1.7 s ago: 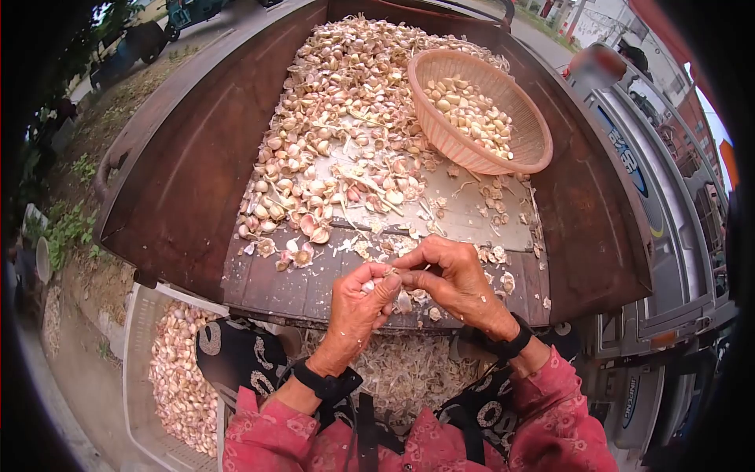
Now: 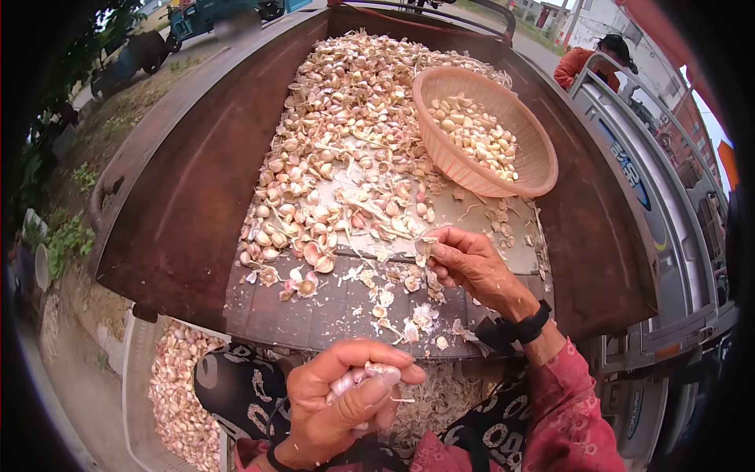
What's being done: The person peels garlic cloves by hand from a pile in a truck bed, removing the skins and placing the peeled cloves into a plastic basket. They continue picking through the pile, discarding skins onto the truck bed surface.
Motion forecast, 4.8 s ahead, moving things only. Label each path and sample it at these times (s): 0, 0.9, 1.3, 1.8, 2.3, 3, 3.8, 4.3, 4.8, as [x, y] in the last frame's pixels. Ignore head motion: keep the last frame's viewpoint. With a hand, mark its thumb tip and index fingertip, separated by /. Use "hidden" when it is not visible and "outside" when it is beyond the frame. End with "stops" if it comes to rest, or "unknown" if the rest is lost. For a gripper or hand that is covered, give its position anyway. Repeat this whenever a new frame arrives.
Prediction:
handful of garlic cloves: [360, 380] [362, 324] [363, 309] [371, 303] [367, 298] [389, 338] hidden hidden hidden
garlic clove: [426, 245] [407, 272] [398, 285] [405, 269] hidden hidden hidden hidden hidden

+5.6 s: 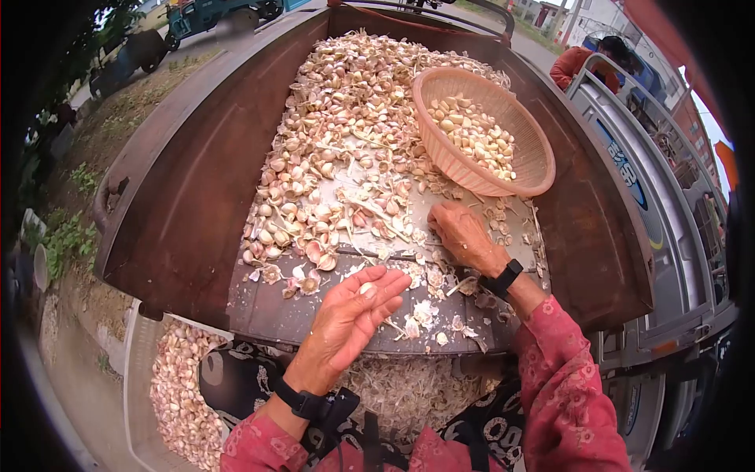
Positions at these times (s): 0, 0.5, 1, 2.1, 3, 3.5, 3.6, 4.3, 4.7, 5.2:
handful of garlic cloves: [367, 289] hidden hidden [358, 299] [356, 295] [355, 292] [352, 293] [346, 293] [360, 298] [357, 299]
left hand: [376, 287]/[383, 269] [349, 282]/[363, 275] [353, 289]/[360, 279] [357, 266]/[377, 267] [382, 273]/[384, 281] [348, 262]/[362, 270] [343, 261]/[361, 269] [340, 261]/[353, 270] [354, 264]/[373, 267] [352, 268]/[366, 275]
right hand: [439, 228]/[442, 225] [444, 229]/[445, 224] [475, 162]/[471, 147] [404, 240]/[402, 238] [387, 286]/[383, 272] [393, 192]/[400, 186] [393, 193]/[400, 188] [384, 202]/[384, 196] [400, 232]/[393, 230] [403, 213]/[396, 205]

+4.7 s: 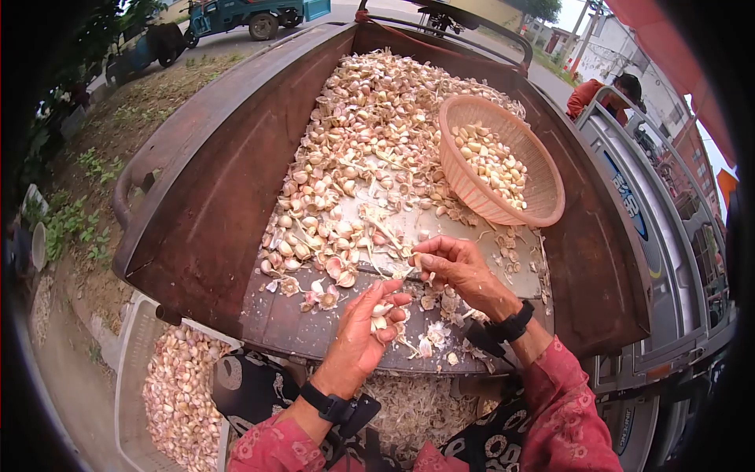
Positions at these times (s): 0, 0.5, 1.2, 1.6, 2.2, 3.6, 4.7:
handful of garlic cloves: [381, 316] [377, 317] [376, 319] [377, 319] [372, 315] [368, 317] [363, 323]
left hand: [378, 283]/[395, 287] [375, 286]/[388, 294] [376, 287]/[388, 296] [375, 288]/[388, 297] [365, 283]/[384, 291] [362, 285]/[378, 293] [362, 292]/[374, 296]
right hand: [424, 255]/[416, 253] [422, 236]/[416, 227] [451, 262]/[434, 260] outside [417, 248]/[405, 234] [386, 242]/[390, 233] [416, 257]/[407, 247]

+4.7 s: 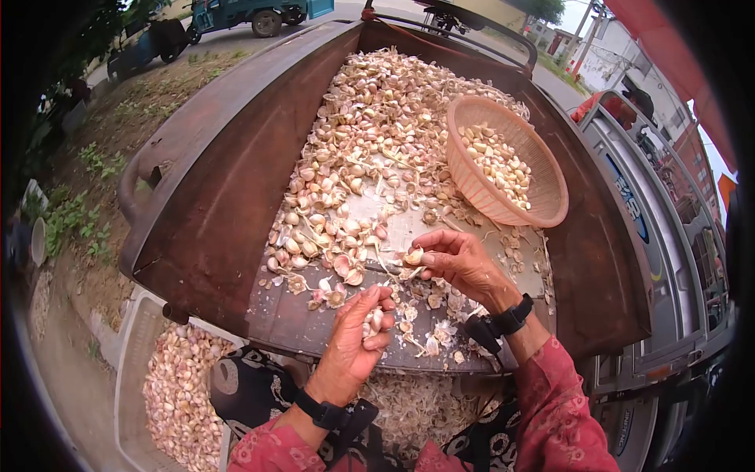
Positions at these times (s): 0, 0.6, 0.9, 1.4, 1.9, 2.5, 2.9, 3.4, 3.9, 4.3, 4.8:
handful of garlic cloves: [373, 321] [378, 321] [377, 323] [366, 313] [363, 310] [364, 314] [369, 319] [389, 328] [372, 319] stops
garlic clove: [413, 256] [492, 281] [565, 304] hidden hidden hidden hidden hidden hidden hidden hidden
garlic clove: hidden hidden hidden hidden hidden hidden hidden hidden hidden [387, 251] [385, 273]
left hand: [372, 290]/[383, 295] [377, 290]/[389, 295] [376, 290]/[388, 293] [361, 282]/[377, 284] [352, 276]/[378, 279] [353, 281]/[376, 286] [358, 286]/[381, 292] [389, 289]/[401, 300] [365, 286]/[380, 296] stops
right hand: [426, 256]/[416, 246] outside [576, 306]/[581, 282] [394, 226]/[378, 215] [383, 226]/[387, 223] outside outside [396, 315]/[403, 306] [381, 249]/[381, 243] [388, 253]/[386, 245] outside

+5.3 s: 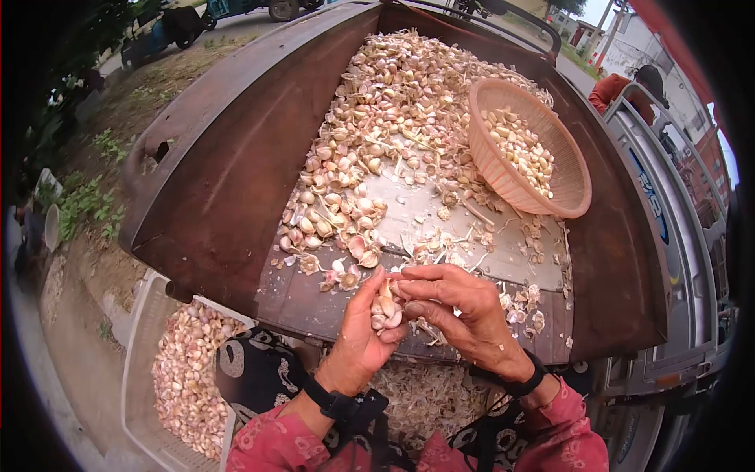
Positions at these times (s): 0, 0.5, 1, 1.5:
handful of garlic cloves: [386, 309] [162, 372] hidden hidden
garlic clove: hidden hidden [419, 306] [331, 345]
left hand: [378, 271]/[400, 281] [136, 348]/[151, 338] [193, 373]/[207, 345] [329, 307]/[347, 308]
right hand: [421, 301]/[411, 281] [426, 248]/[424, 245] [427, 309]/[415, 295] [368, 257]/[379, 255]

